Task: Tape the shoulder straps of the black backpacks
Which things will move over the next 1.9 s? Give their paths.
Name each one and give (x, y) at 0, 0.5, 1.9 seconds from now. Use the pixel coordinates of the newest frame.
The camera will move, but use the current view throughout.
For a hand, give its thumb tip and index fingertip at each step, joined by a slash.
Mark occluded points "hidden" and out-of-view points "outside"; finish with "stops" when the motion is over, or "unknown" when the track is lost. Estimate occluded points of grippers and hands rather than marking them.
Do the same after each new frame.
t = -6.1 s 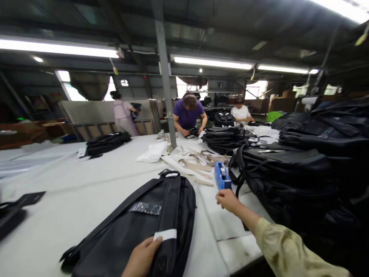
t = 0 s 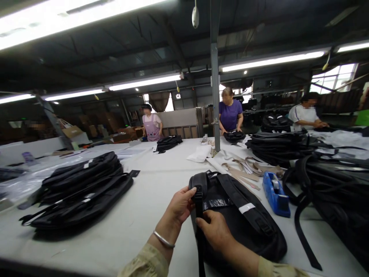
black backpack: (235, 215) (235, 216) (228, 219)
left hand: (198, 189)/(198, 187) (200, 193)/(198, 195) (195, 186)/(192, 184)
right hand: (199, 219)/(198, 221) (199, 207)/(199, 214) (195, 204)/(193, 203)

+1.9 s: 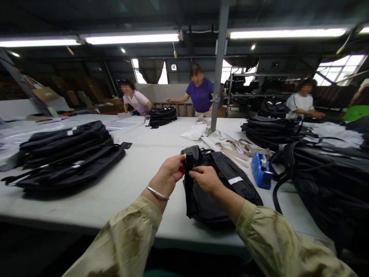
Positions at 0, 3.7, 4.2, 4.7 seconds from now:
white and tan paper strip: hidden (227, 157) (226, 162) (225, 172)

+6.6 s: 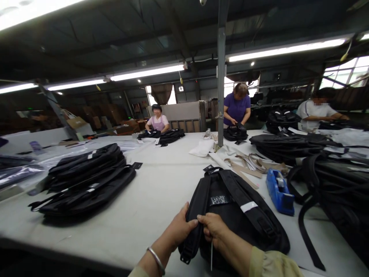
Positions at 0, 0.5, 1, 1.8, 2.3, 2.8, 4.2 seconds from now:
black backpack: (234, 215) (234, 216) (230, 219) (224, 219) (226, 220) (223, 214) (225, 220)
white and tan paper strip: (212, 250) (214, 250) (198, 220) (194, 217) (201, 221) (205, 222) (196, 225)
left hand: (198, 222)/(192, 204) (197, 222)/(196, 223) (196, 225)/(197, 227) (192, 221)/(192, 230) (194, 221)/(195, 228) (190, 218)/(192, 225) (192, 219)/(190, 233)
right hand: (198, 215)/(204, 220) (200, 219)/(204, 221) (195, 214)/(194, 212) (184, 208)/(185, 209) (183, 213)/(180, 213) (215, 221)/(201, 212) (189, 218)/(188, 220)

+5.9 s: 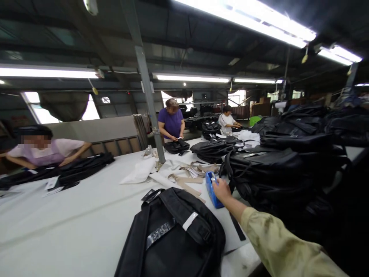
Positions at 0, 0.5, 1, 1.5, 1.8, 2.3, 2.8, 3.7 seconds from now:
right hand: (212, 187)/(212, 185) (219, 191)/(218, 192) (226, 202)/(224, 204) outside outside outside outside unknown

